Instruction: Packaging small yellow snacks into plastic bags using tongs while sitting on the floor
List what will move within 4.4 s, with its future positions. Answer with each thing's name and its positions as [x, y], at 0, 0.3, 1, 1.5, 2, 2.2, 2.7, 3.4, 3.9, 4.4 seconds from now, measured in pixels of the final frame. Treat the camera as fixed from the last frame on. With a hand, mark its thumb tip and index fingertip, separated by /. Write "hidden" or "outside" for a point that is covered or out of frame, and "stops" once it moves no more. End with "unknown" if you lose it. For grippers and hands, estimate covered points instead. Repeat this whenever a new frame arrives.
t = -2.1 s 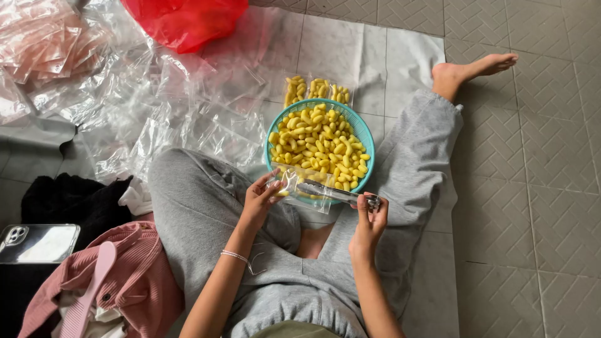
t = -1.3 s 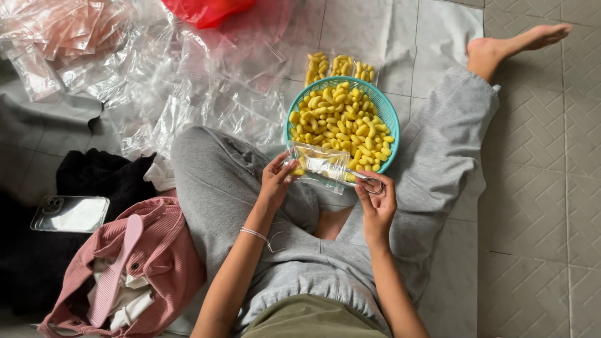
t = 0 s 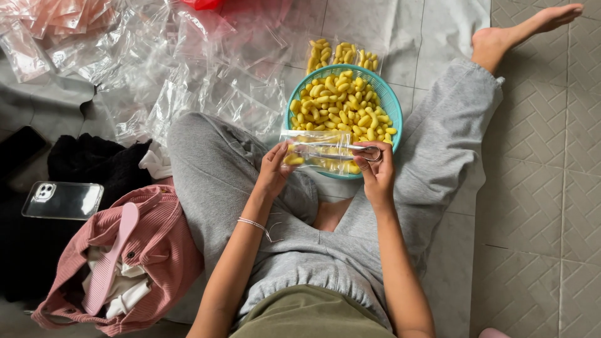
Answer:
metal tongs: [340, 151] [341, 154] [342, 168] [401, 172] [406, 155] [399, 152] [393, 165] [392, 163] [384, 160] [352, 160]
small clear plastic bag: [316, 151] [315, 153] [314, 159] [310, 146] [304, 142] [304, 144] [302, 146] [306, 154] [298, 143] [296, 144]
left hand: [287, 144]/[293, 142] [287, 145]/[292, 145] [290, 147]/[293, 146] [282, 144]/[284, 142] [280, 139]/[285, 140] [283, 143]/[283, 141] [278, 142]/[283, 142] [285, 145]/[288, 144] [274, 143]/[279, 143] [275, 142]/[280, 145]
right hand: [357, 156]/[367, 143] [358, 159]/[369, 147] [351, 178]/[367, 165] [412, 183]/[435, 183] [409, 164]/[431, 164] [403, 160]/[422, 160] [427, 169]/[430, 168] [429, 162]/[431, 162] [396, 163]/[415, 157] [349, 167]/[375, 143]

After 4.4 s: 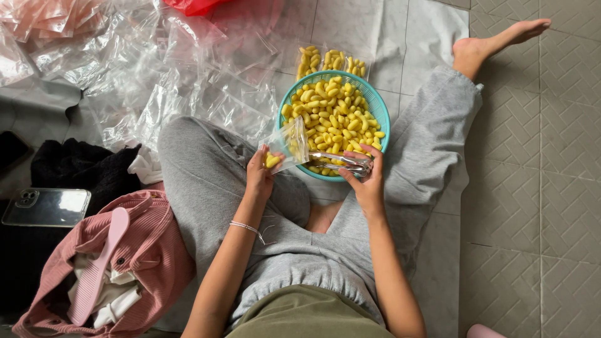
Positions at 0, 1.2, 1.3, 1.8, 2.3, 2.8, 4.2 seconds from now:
metal tongs: [340, 161] [336, 168] [351, 164] [365, 152] [366, 151] [366, 157] [347, 175]
small clear plastic bag: [285, 147] [286, 142] [285, 141] [292, 145] [292, 146] [294, 151] [310, 167]
left hand: [264, 146]/[270, 148] [257, 142]/[268, 143] [259, 141]/[269, 141] [269, 142]/[276, 139] [270, 143]/[277, 140] [272, 143]/[278, 144] [287, 149]/[293, 155]
right hand: [337, 168]/[362, 145] [331, 172]/[351, 164] [355, 166]/[376, 163] [394, 155]/[388, 155] [393, 153]/[390, 155] [391, 155]/[393, 157] [357, 180]/[376, 171]

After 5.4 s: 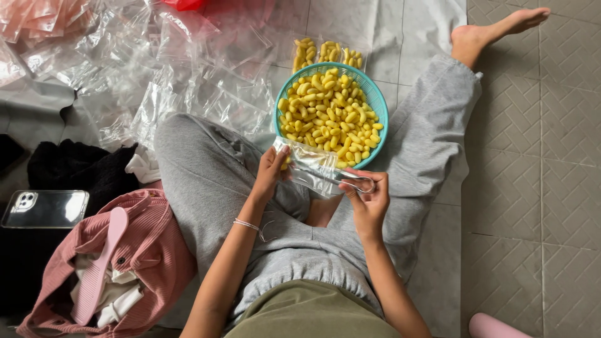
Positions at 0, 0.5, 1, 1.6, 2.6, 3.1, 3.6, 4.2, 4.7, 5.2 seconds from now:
metal tongs: [336, 177] [336, 179] [346, 179] [335, 183] [335, 182] [328, 185] [340, 188] [344, 187] [333, 186] [334, 184]
left hand: [286, 147]/[287, 156] [285, 148]/[288, 156] [288, 148]/[297, 144] [289, 147]/[294, 147] [289, 144]/[299, 147] [289, 145]/[295, 150] [286, 146]/[296, 148] [285, 145]/[291, 149] [288, 143]/[301, 150] [287, 144]/[297, 151]
right hand: [342, 182]/[362, 174] [339, 188]/[358, 178] [350, 188]/[370, 180] [336, 193]/[356, 182] [337, 192]/[358, 185] [325, 197]/[344, 186] [337, 200]/[357, 190] [342, 200]/[366, 196] [329, 197]/[349, 190] [337, 195]/[357, 185]

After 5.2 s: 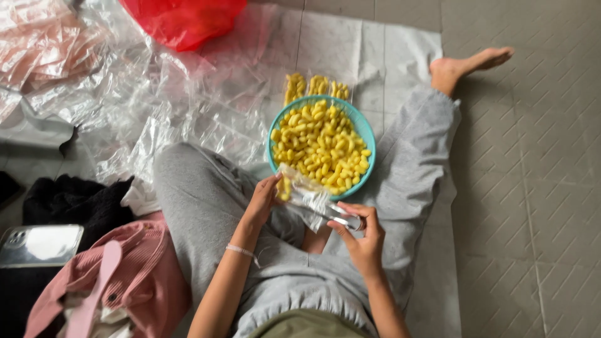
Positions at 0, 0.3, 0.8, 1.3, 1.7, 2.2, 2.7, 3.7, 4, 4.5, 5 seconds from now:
metal tongs: [327, 210] [326, 208] [373, 184] [358, 159] [356, 160] [329, 176] [376, 166] [357, 169] [377, 162] [358, 168] [361, 173]
small clear plastic bag: [303, 195] [307, 193] [284, 165] [281, 157] [287, 164] [303, 177] [298, 170] [283, 162] [290, 165] [291, 170] [293, 172]
left hand: [281, 173]/[290, 179] [294, 173]/[290, 182] [264, 164]/[269, 172] [260, 165]/[261, 168] [268, 168]/[265, 167] [290, 182]/[282, 169] [285, 179]/[281, 171] [263, 176]/[272, 170] [269, 181]/[271, 168] [272, 185]/[272, 169] [270, 181]/[275, 170]
right hand: [330, 221]/[349, 211] [328, 222]/[346, 209] [386, 195]/[404, 188] [356, 162]/[376, 164] [378, 157]/[386, 169] [343, 170]/[359, 170] [398, 166]/[409, 164] [359, 171]/[374, 166] [400, 170]/[406, 170] [383, 169]/[384, 173] [390, 169]/[389, 179]

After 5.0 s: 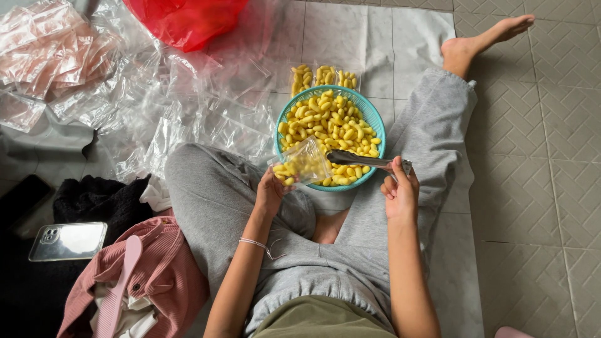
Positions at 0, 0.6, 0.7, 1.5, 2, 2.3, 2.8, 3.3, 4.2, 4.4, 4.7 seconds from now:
metal tongs: [368, 161] [379, 166] [381, 167] [344, 171] [360, 162] [352, 166] [356, 170] [349, 165] [376, 151] [353, 155] [362, 153]
small clear plastic bag: [300, 164] [304, 169] [304, 169] [312, 174] [312, 166] [313, 166] [311, 167] [311, 166] [286, 146] stops
left hand: [277, 173]/[282, 163] [282, 176]/[286, 166] [282, 176]/[286, 165] [291, 179]/[295, 164] [299, 175]/[296, 159] [303, 178]/[302, 164] [302, 178]/[301, 163] [303, 176]/[301, 162] [277, 163]/[273, 156] stops
right hand: [398, 156]/[397, 166] [408, 157]/[416, 166] [410, 157]/[418, 168] [358, 168]/[375, 160] [375, 164]/[393, 157] [362, 171]/[380, 161] [367, 175]/[385, 163] [359, 169]/[378, 159] [387, 155]/[411, 150] [352, 158]/[372, 150] [370, 154]/[389, 151]

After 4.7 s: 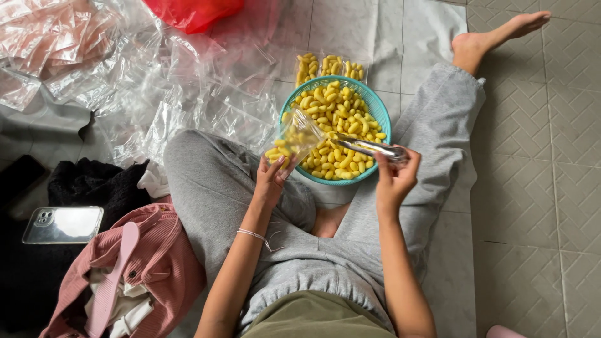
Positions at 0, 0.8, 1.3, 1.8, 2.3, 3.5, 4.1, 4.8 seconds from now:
metal tongs: [369, 148] [385, 144] [350, 145] [387, 127] [365, 141] [361, 144] [365, 148] [369, 149]
small clear plastic bag: [294, 141] [305, 155] [311, 161] [305, 149] [297, 145] [310, 154] [308, 154] [299, 145]
left hand: [283, 157]/[276, 147] [295, 166]/[287, 149] [301, 170]/[294, 151] [291, 161]/[283, 146] [284, 158]/[276, 146] [299, 166]/[290, 146] [297, 164]/[291, 146] [288, 158]/[278, 147]
right hand: [377, 150]/[397, 148] [392, 148]/[409, 132] [360, 137]/[372, 123] [408, 122]/[425, 115] [373, 140]/[391, 140] [380, 138]/[396, 139] [381, 150]/[402, 141] [373, 145]/[392, 145]

